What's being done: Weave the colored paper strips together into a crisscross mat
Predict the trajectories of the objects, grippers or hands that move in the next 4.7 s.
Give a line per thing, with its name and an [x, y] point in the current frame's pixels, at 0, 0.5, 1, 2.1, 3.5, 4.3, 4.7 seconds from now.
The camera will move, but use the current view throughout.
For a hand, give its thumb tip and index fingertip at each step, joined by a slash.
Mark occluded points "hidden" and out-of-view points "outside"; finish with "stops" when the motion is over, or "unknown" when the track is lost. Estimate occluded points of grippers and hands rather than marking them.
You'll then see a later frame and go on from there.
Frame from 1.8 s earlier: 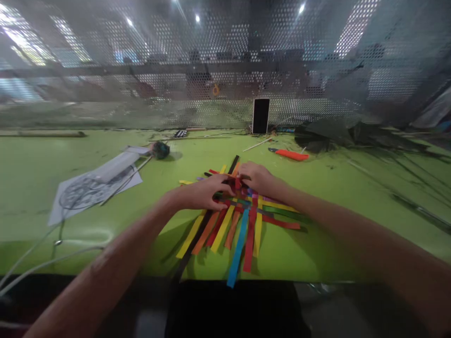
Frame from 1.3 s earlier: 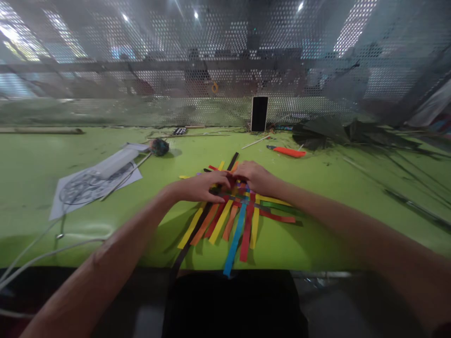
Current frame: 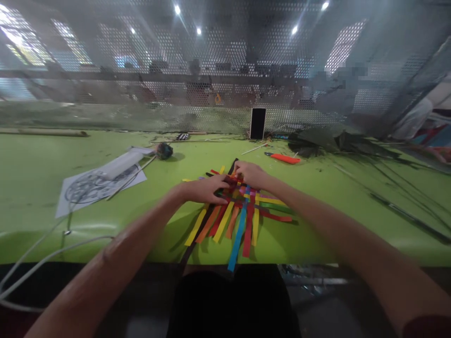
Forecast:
right hand: [243, 178]/[237, 182] [237, 180]/[236, 177] [236, 182]/[244, 175] [230, 179]/[235, 172] [237, 181]/[239, 182] [237, 185]/[236, 182] [236, 181]/[236, 179]

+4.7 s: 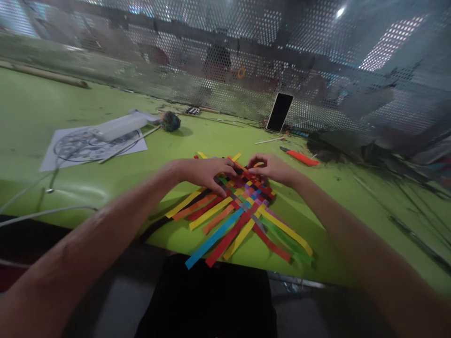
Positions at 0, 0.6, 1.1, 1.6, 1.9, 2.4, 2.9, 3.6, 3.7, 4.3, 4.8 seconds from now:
left hand: [228, 196]/[241, 181] [229, 197]/[238, 181] [228, 197]/[237, 182] [227, 196]/[236, 182] [227, 196]/[239, 182] [226, 196]/[236, 183] [224, 194]/[238, 187] [238, 183]/[238, 187] [238, 183]/[239, 186] [238, 176]/[239, 181] [235, 185]/[237, 184]
right hand: [247, 173]/[248, 170] [250, 174]/[251, 170] [250, 173]/[253, 169] [247, 177]/[243, 175] [250, 180]/[243, 176] [241, 182]/[240, 180] [242, 185]/[242, 188] [257, 179]/[249, 179] [253, 183]/[249, 184] [251, 184]/[246, 186] [239, 184]/[240, 186]

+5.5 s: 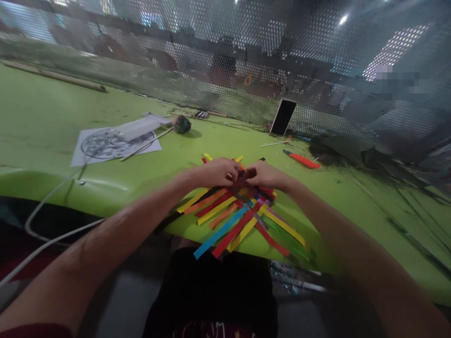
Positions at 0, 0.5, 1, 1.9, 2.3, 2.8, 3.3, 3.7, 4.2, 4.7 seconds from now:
left hand: [230, 181]/[231, 186] [232, 182]/[232, 186] [236, 184]/[240, 185] [236, 191]/[240, 193] [236, 192]/[239, 195] [235, 202]/[242, 200] [233, 202]/[239, 206] [235, 203]/[242, 206] [232, 202]/[239, 202] [232, 204]/[239, 203]
right hand: [249, 183]/[247, 184] [243, 186]/[243, 184] [246, 184]/[242, 176] [259, 185]/[249, 185] [258, 186]/[246, 186] [259, 188]/[252, 181] [260, 191]/[252, 186] [273, 193]/[262, 182] [271, 195]/[263, 195] [271, 199]/[264, 195]

